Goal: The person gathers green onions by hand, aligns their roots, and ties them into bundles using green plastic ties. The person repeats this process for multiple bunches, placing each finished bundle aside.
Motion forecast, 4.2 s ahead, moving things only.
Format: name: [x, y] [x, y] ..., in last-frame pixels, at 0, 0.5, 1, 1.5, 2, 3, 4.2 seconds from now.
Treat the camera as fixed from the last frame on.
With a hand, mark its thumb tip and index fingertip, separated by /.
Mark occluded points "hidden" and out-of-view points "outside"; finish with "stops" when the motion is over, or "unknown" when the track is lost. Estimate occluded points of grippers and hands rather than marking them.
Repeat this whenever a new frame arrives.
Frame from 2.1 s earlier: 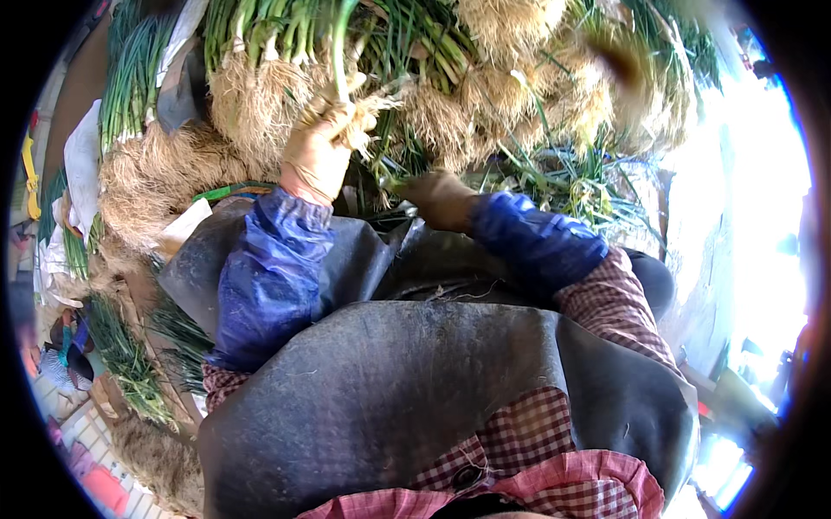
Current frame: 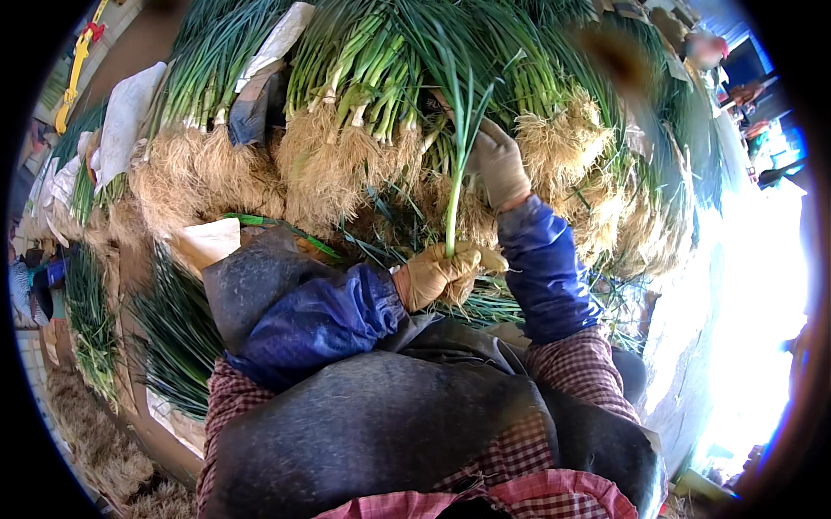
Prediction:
bunch of green onions: [457, 175] [383, 147] [370, 146] [383, 147] [462, 177] [434, 157] [440, 165]
left hand: [473, 251]/[499, 268] [416, 198]/[443, 199] [400, 187]/[428, 188] [420, 193]/[437, 188] [467, 243]/[478, 221] [437, 210]/[451, 206] [439, 222]/[451, 227]
right hand: [464, 138]/[464, 114] [509, 95]/[502, 80] [534, 153]/[548, 114] [505, 175]/[500, 179] [512, 152]/[500, 151] [466, 197]/[460, 197] [448, 220]/[440, 209]

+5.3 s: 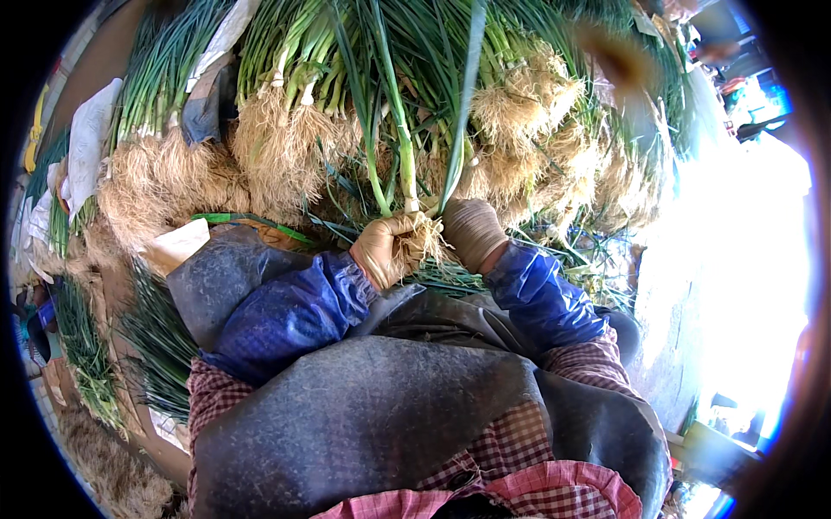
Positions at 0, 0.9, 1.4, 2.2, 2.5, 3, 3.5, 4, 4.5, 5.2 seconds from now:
bunch of green onions: [406, 149] [410, 156] [418, 150] [362, 126] [349, 128] [384, 149] [395, 150] [413, 156] [416, 156] [407, 151]
left hand: [408, 216]/[433, 206] [449, 235]/[449, 227] [429, 218]/[431, 214] [397, 198]/[399, 174] [387, 192]/[389, 176] [417, 213]/[421, 196] [413, 218]/[429, 201] [428, 232]/[441, 212] [423, 234]/[438, 221] [413, 219]/[417, 209]
right hand: [442, 228]/[448, 226] [426, 148]/[432, 148] [534, 192]/[515, 187] [463, 142]/[469, 139] [583, 133]/[568, 138] [457, 160]/[448, 159] [481, 157]/[465, 146] [484, 120]/[459, 111] [498, 124]/[468, 122] [453, 269]/[458, 268]

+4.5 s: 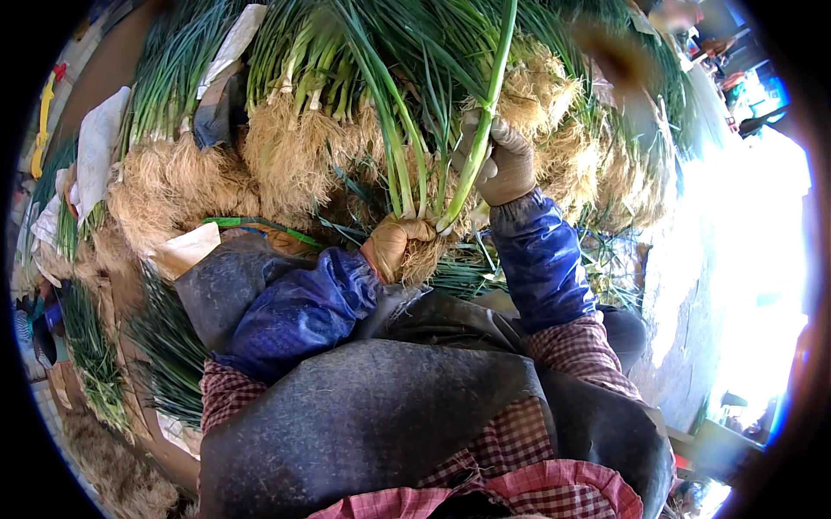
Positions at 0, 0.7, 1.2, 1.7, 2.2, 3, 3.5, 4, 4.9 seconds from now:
bunch of green onions: [422, 156] [413, 152] [411, 161] [405, 154] [418, 157] [411, 159] [415, 158] [399, 155] [415, 166]
left hand: [430, 232]/[444, 219] [420, 218]/[424, 208] [431, 224]/[431, 215] [411, 212]/[417, 206] [431, 222]/[432, 210] [432, 218]/[431, 205] [429, 214]/[437, 204] [401, 199]/[423, 196] [422, 230]/[437, 232]
right hand: [498, 123]/[470, 122] [460, 269]/[466, 268] [471, 125]/[469, 113] [459, 289]/[450, 290] [483, 134]/[480, 130] [473, 136]/[467, 136] [443, 182]/[448, 190] [442, 258]/[448, 258] [415, 192]/[415, 184]

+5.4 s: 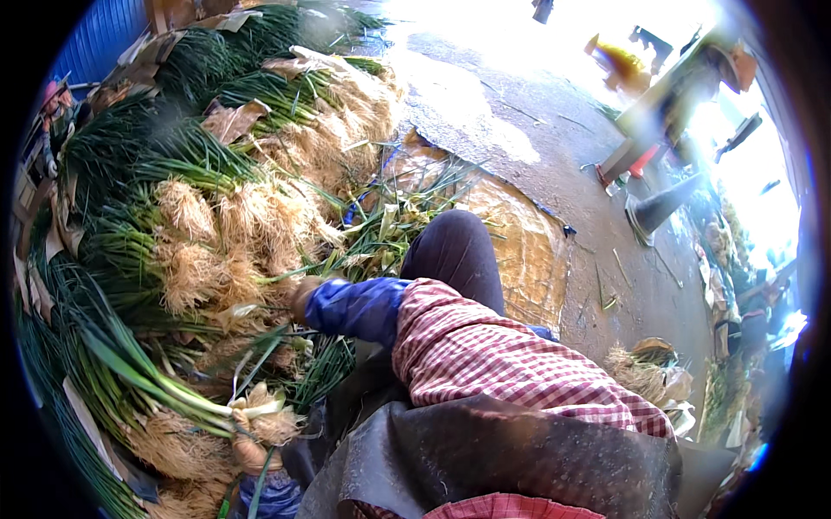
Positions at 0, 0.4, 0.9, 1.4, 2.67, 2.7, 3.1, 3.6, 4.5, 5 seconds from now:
bunch of green onions: [175, 389] [181, 361] [200, 378] [214, 392] [168, 434] [168, 434] [175, 436] [191, 413] [196, 415] [184, 436]
left hand: [238, 409]/[244, 398] [255, 402]/[246, 386] [260, 411]/[254, 400] [274, 410]/[258, 396] [225, 441]/[205, 422] [225, 440]/[206, 421] [226, 438]/[211, 420] [252, 427]/[241, 405] [251, 419]/[246, 405] [252, 463]/[231, 427]
right hand: [294, 335]/[293, 327] [253, 401]/[233, 362] [295, 392]/[287, 392] [269, 410]/[269, 403] [236, 352]/[234, 344] [230, 354]/[229, 348] [195, 396]/[195, 400] [186, 371]/[192, 375] [224, 408]/[223, 409] [226, 386]/[229, 364]

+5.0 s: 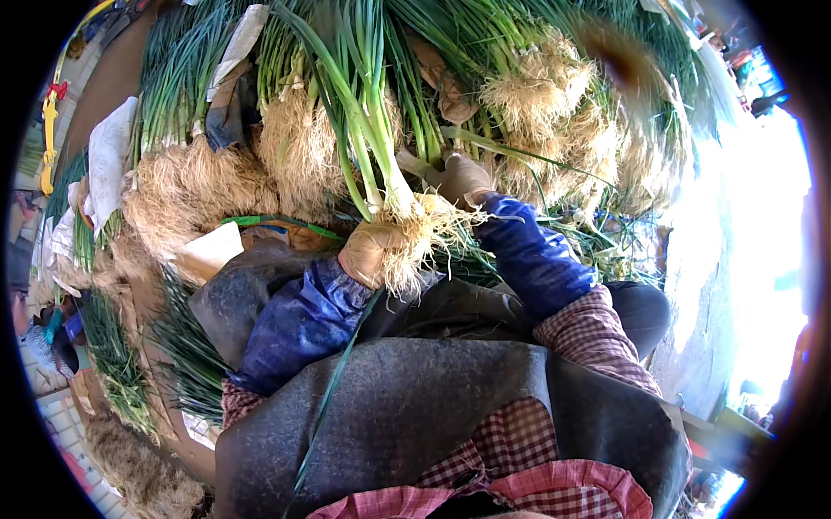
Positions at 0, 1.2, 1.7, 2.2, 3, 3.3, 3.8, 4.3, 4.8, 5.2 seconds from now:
bunch of green onions: [374, 149] [379, 146] [389, 152] [388, 145] [393, 146] [391, 149] [408, 155] [397, 135] [405, 142] [407, 150]
left hand: [396, 246]/[425, 204] [414, 229]/[431, 201] [426, 234]/[437, 210] [430, 240]/[438, 210] [406, 215]/[424, 202] [400, 212]/[426, 195] [429, 236]/[442, 222] [415, 218]/[439, 221] [412, 226]/[452, 220] [417, 225]/[451, 215]
right hand: [424, 172]/[441, 165] [434, 142]/[416, 152] [446, 126]/[451, 126] [429, 122]/[428, 117] [444, 296]/[444, 293] [477, 234]/[459, 221] [458, 174]/[448, 180] [447, 209]/[447, 210] [467, 174]/[447, 155] [456, 215]/[450, 217]

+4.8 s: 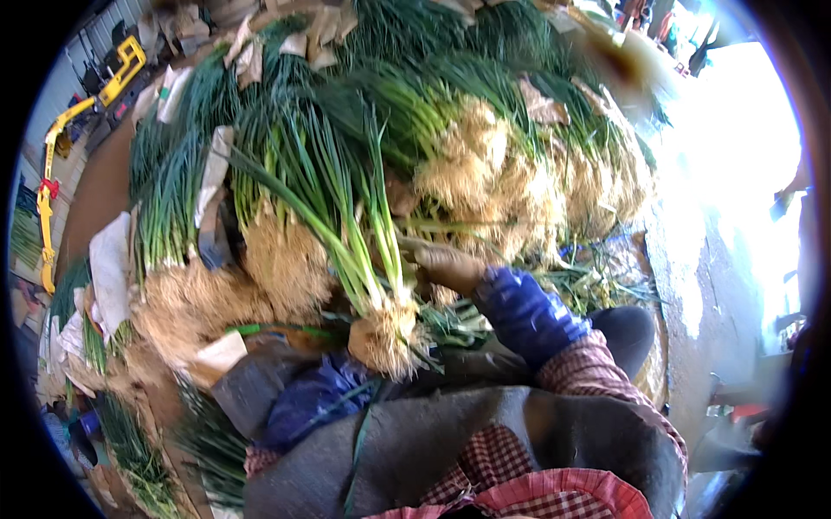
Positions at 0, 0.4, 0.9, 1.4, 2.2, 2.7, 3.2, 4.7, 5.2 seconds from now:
bunch of green onions: [357, 247] [361, 253] [367, 255] [361, 238] [381, 254] [378, 255] [368, 251] [391, 261] [391, 240]
left hand: [377, 314]/[412, 301] [382, 313]/[411, 297] [396, 317]/[414, 307] [397, 312]/[414, 297] [424, 326]/[424, 302] [419, 315]/[417, 297] [406, 304]/[414, 295] [413, 303]/[415, 291] [411, 311]/[403, 299]
right hand: [413, 260]/[397, 247] [412, 297]/[408, 299] [433, 291]/[425, 276] [409, 293]/[401, 275] [412, 225]/[434, 221] [430, 251]/[435, 250] [431, 312]/[434, 317] [453, 354]/[458, 352] [414, 302]/[408, 283]

